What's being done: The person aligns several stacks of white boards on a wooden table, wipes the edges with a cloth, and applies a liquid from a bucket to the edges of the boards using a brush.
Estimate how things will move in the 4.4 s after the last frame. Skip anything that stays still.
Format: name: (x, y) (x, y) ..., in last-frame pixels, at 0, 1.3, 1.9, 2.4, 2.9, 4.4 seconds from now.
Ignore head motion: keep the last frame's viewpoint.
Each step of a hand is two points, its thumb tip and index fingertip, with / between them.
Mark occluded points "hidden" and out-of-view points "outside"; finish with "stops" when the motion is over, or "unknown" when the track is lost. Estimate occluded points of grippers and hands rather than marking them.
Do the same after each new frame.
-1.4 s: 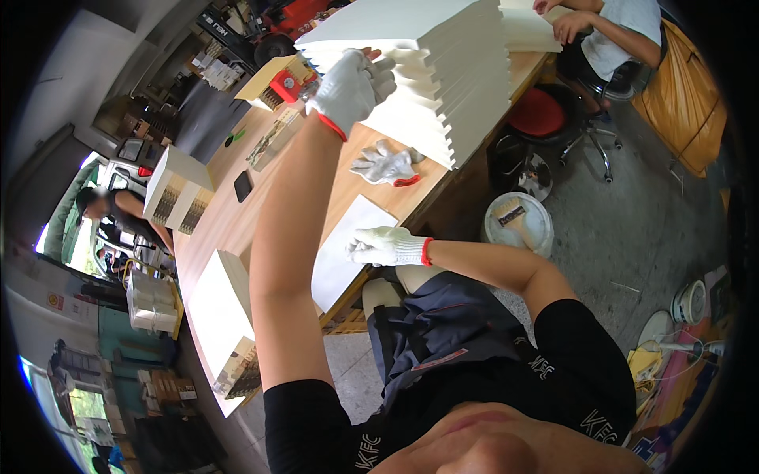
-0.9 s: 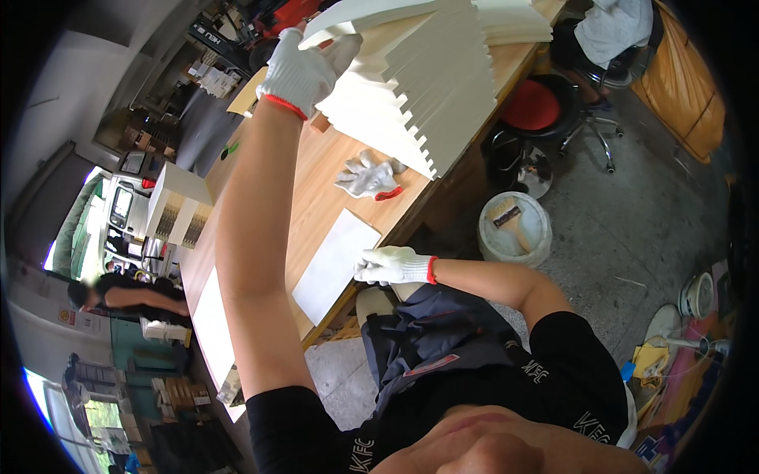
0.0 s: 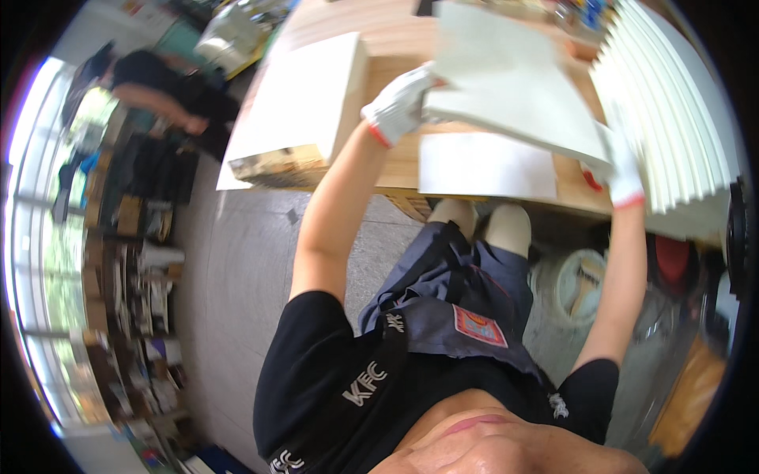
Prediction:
bundle of white sheets with printed edge: (504, 77) (477, 109) (476, 112) (478, 112) (478, 116) (485, 107)
left hand: (444, 90)/(450, 82) (431, 181)/(414, 150) (429, 181)/(414, 150) (432, 182)/(416, 149) (428, 181)/(415, 153) (440, 182)/(462, 157)
right hand: (603, 111)/(572, 109) (543, 175)/(557, 150) (541, 177)/(556, 151) (543, 179)/(557, 151) (540, 177)/(555, 153) (546, 169)/(556, 146)

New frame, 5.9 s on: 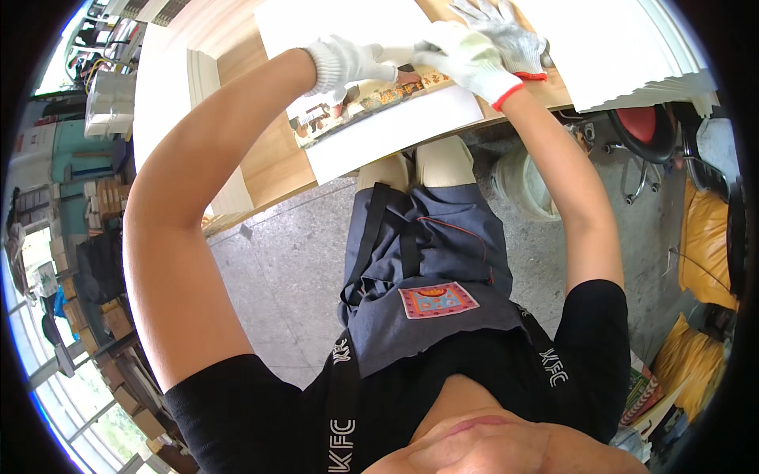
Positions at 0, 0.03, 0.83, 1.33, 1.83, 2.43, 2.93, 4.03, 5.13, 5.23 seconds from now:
bundle of white sheets with printed edge: (350, 30) (349, 28) (368, 43) (348, 51) (348, 43) (335, 29) (187, 154) (159, 153) (155, 144) (155, 144)
loose grey glove with red cuff: (508, 36) (508, 36) (300, 161) (445, 85) (506, 26) stops
left hand: (349, 88)/(380, 70) (351, 87)/(381, 70) (388, 88)/(404, 61) (351, 90)/(403, 80) (368, 146)/(370, 126) (308, 91)/(312, 86) (206, 212)/(195, 186) (161, 214)/(147, 209) unknown
right hand: (425, 51)/(427, 38) (428, 43)/(431, 29) (314, 145)/(303, 130) (474, 87)/(458, 72) (463, 78)/(445, 57) outside (361, 40)/(330, 5) (209, 114)/(236, 88) (433, 113)/(431, 113) (442, 122)/(438, 122)

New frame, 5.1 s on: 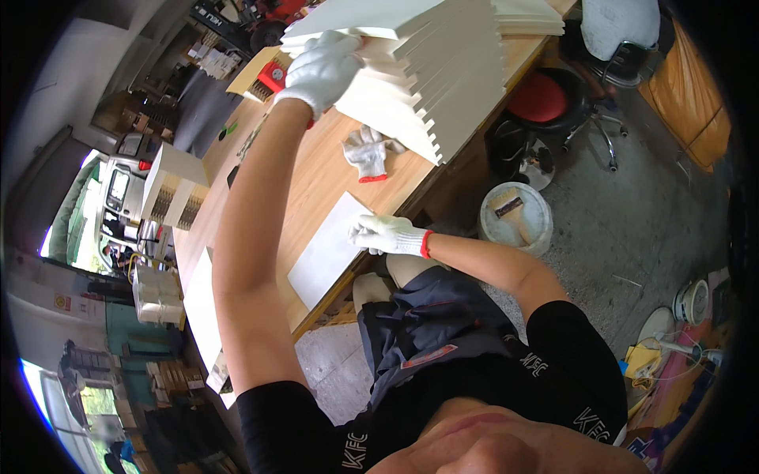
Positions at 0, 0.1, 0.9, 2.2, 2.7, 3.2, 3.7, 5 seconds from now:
bundle of white sheets with printed edge: (362, 15) (361, 8) (253, 131) (306, 230) (303, 227) (305, 228) (305, 229) (281, 241)
left hand: (358, 57)/(356, 42) (348, 23)/(351, 24) (234, 154)/(254, 142) (321, 297)/(297, 291) (321, 296)/(297, 292) (321, 297)/(298, 293) (321, 297)/(299, 293) (334, 291)/(311, 270)
right hand: (352, 240)/(358, 240) (361, 242)/(365, 243) (362, 209)/(359, 213) (372, 223)/(365, 192) stops

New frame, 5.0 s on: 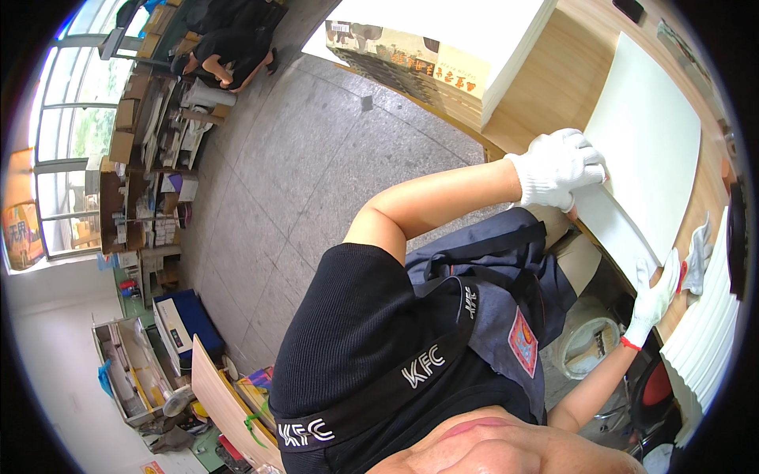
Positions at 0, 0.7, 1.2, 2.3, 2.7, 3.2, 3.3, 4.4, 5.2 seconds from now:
left hand: (573, 214)/(601, 183) (584, 194)/(595, 191) (587, 194)/(614, 180) (588, 202)/(611, 190) (589, 202)/(608, 188) (595, 200)/(610, 188) (595, 200)/(610, 188) (599, 195)/(609, 184) (591, 167)/(583, 161)

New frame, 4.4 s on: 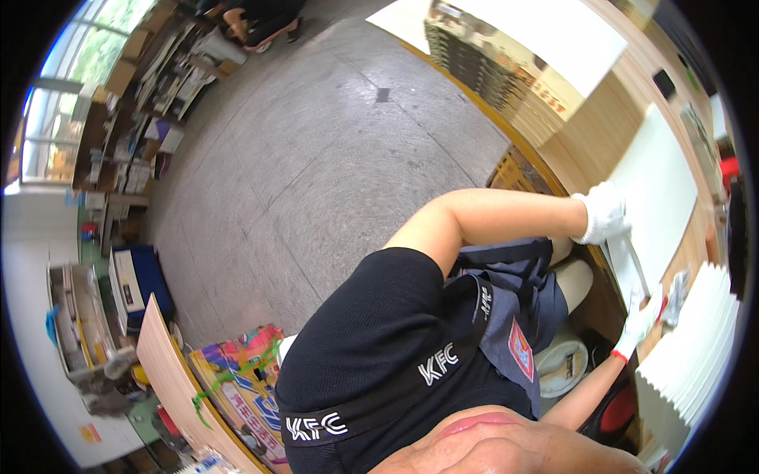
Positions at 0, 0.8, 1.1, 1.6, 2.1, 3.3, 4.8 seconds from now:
bundle of white sheets with printed edge: (655, 192) (654, 198) (657, 198) (661, 207) (651, 200) (641, 188) (640, 204)
loose grey glove with red cuff: (675, 297) (675, 297) (675, 297) (675, 297) (675, 297) (673, 280) (600, 178)
left hand: (609, 225)/(617, 217) (609, 200)/(603, 194) (612, 192)/(602, 183) (613, 196)/(608, 185) (605, 190)/(598, 177) (600, 191)/(621, 212) (623, 229)/(640, 234)
right hand: (638, 290)/(659, 284) (658, 262)/(672, 265) (632, 267)/(639, 262) (645, 275)/(654, 266) (646, 267)/(648, 268) (669, 293)/(683, 278) (585, 195)/(592, 185)

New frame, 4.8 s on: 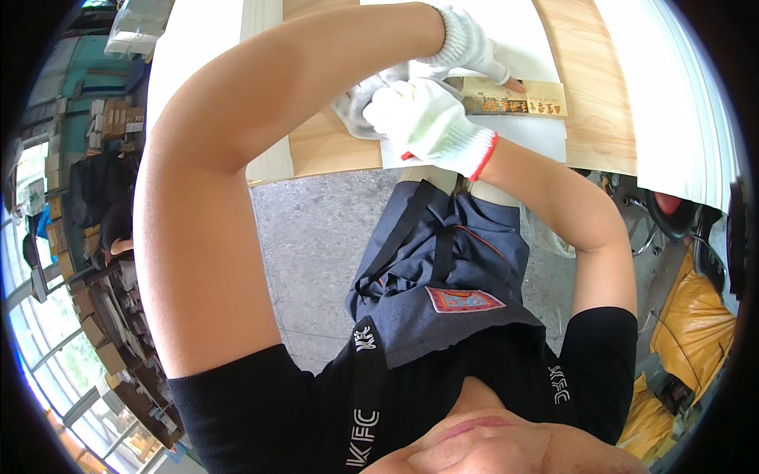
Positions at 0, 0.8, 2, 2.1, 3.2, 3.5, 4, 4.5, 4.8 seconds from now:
bundle of white sheets with printed edge: (463, 41) (458, 32) (469, 23) (469, 21) (203, 73) (185, 98) (198, 85) (179, 93) (179, 93)
loose grey glove with red cuff: (370, 107) (523, 88) (604, 90) stops
left hand: (471, 89)/(500, 62) (499, 89)/(479, 62) (383, 95)/(395, 92) (386, 88)/(396, 84) (146, 190)/(151, 164) (159, 172)/(155, 167) (162, 168)/(165, 159) (262, 14)/outside unknown
right hand: (389, 125)/(381, 112) (537, 117)/(540, 107) (566, 91)/(554, 62) (565, 90)/(555, 60) (402, 6)/outside (252, 42)/(282, 33) (253, 51)/(272, 39) (329, 106)/(350, 86) (467, 134)/(467, 122)

